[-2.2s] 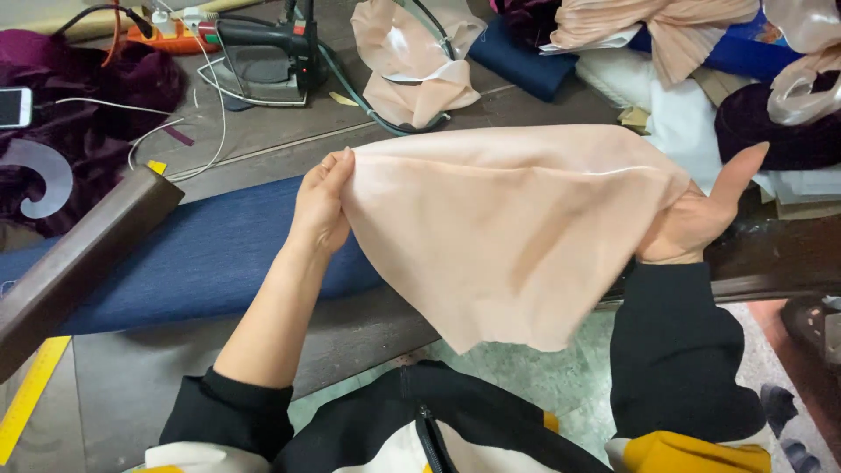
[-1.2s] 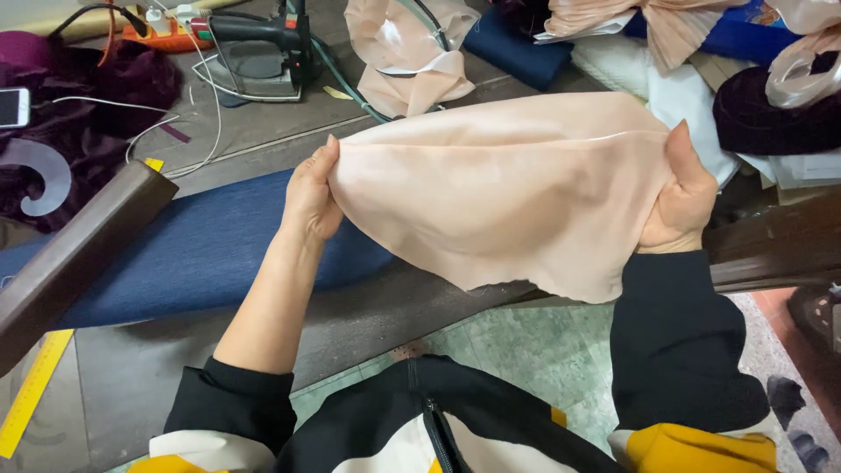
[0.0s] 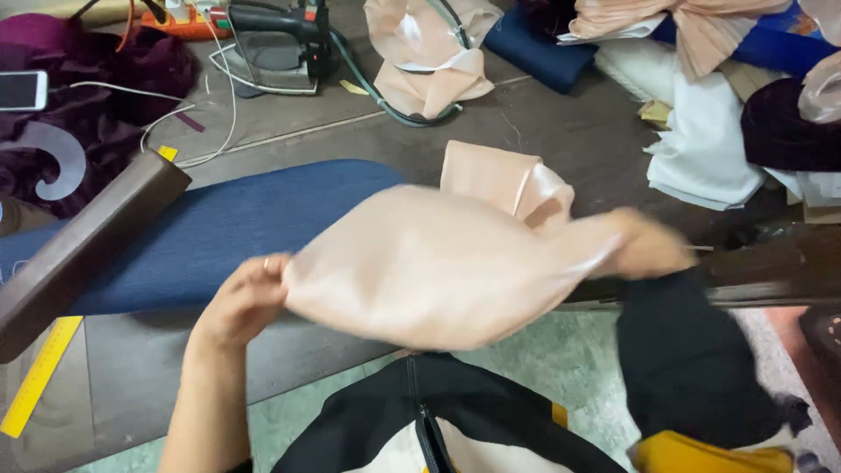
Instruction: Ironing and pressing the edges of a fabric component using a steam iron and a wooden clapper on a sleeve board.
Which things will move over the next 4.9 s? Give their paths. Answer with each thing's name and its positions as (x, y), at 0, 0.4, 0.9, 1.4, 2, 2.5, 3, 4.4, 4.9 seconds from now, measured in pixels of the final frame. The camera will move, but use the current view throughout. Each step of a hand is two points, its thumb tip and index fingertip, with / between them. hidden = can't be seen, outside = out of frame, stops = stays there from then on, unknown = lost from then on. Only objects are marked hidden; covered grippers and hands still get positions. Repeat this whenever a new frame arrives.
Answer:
peach satin fabric piece: (447, 260) (445, 266) (459, 238) (452, 254) (543, 292) (382, 272) (317, 129) (352, 215) (351, 218)
left hand: (286, 291)/(290, 291) (340, 345)/(332, 309) (416, 288)/(415, 247) (401, 289)/(421, 285) (408, 288)/(376, 284) (294, 283)/(315, 259) (192, 146)/(213, 139) (433, 343)/(431, 301) (265, 278)/(238, 260)
right hand: (624, 203)/(600, 202) (454, 292)/(437, 311) (449, 251)/(430, 281) (422, 325)/(464, 325) (613, 227)/(631, 244) (524, 153)/(568, 161) (645, 151)/(680, 156) (438, 3)/(435, 23) (440, 185)/(433, 188)

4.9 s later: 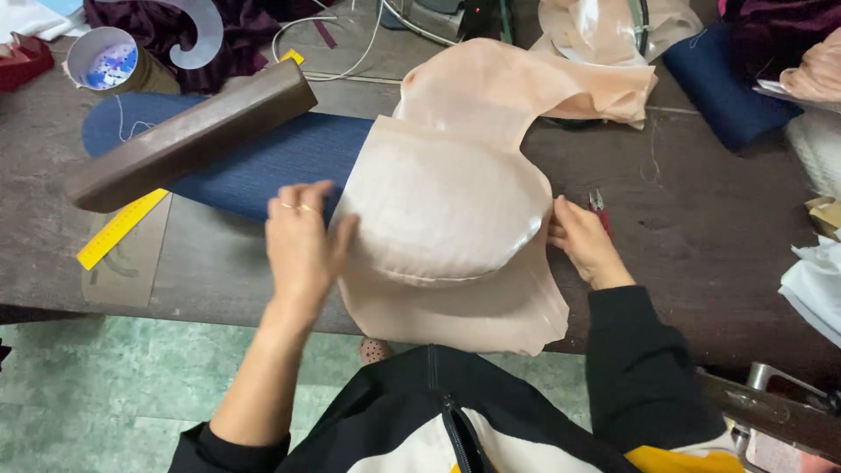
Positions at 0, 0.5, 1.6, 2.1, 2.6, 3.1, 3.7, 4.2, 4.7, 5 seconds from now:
peach satin fabric piece: (453, 197) (465, 193) (471, 183) (480, 181) (476, 141) (468, 132) (464, 132) (454, 123) stops
left hand: (352, 225)/(334, 198) (366, 159)/(352, 158) (405, 206)/(383, 209) (404, 207)/(389, 208) (406, 197)/(392, 186) (406, 194)/(393, 189) (419, 199)/(413, 195) (413, 188)/(416, 190) stops
right hand: (556, 198)/(544, 196) (573, 149)/(573, 154) (522, 214)/(527, 179) (567, 183)/(577, 169) (418, 184)/(412, 182) (418, 184)/(415, 186) (418, 185)/(416, 187) (425, 165)/(422, 166) (416, 176)/(416, 177) (418, 166)/(418, 168)

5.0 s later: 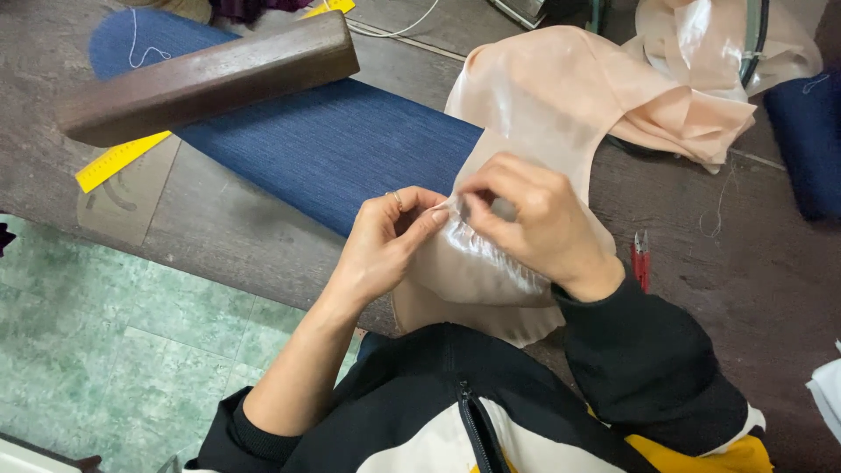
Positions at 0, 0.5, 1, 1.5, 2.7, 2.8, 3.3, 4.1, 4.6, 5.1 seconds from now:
peach satin fabric piece: (519, 147) (520, 152) (522, 147) (521, 154) (515, 157) (515, 159) (516, 162) (508, 205) (517, 201) (515, 196)
left hand: (451, 212)/(457, 211) (449, 210)/(457, 207) (445, 214)/(452, 210) (445, 217)/(455, 214) (434, 218)/(442, 230) (438, 220)/(448, 230) (451, 223)/(452, 232) (442, 218)/(446, 225) (444, 213)/(441, 227) (436, 214)/(435, 224)
right hand: (466, 190)/(465, 192) (460, 201)/(461, 203) (469, 198)/(468, 203) (458, 206)/(460, 213) (470, 210)/(469, 210) (463, 215)/(459, 215) (454, 217)/(454, 222) (591, 138)/(586, 154) (782, 167)/(786, 166) (770, 173)/(760, 172)

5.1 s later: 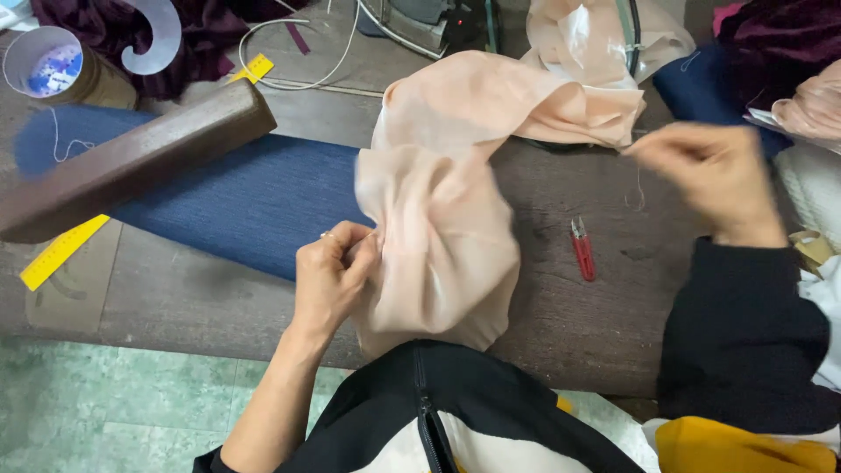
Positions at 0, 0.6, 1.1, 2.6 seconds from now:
left hand: (369, 240)/(371, 250) (322, 230)/(328, 236) (313, 233)/(321, 241) (357, 235)/(341, 242)
right hand: (644, 148)/(637, 148) (755, 193)/(778, 156) (673, 177)/(656, 190) (481, 267)/(487, 217)

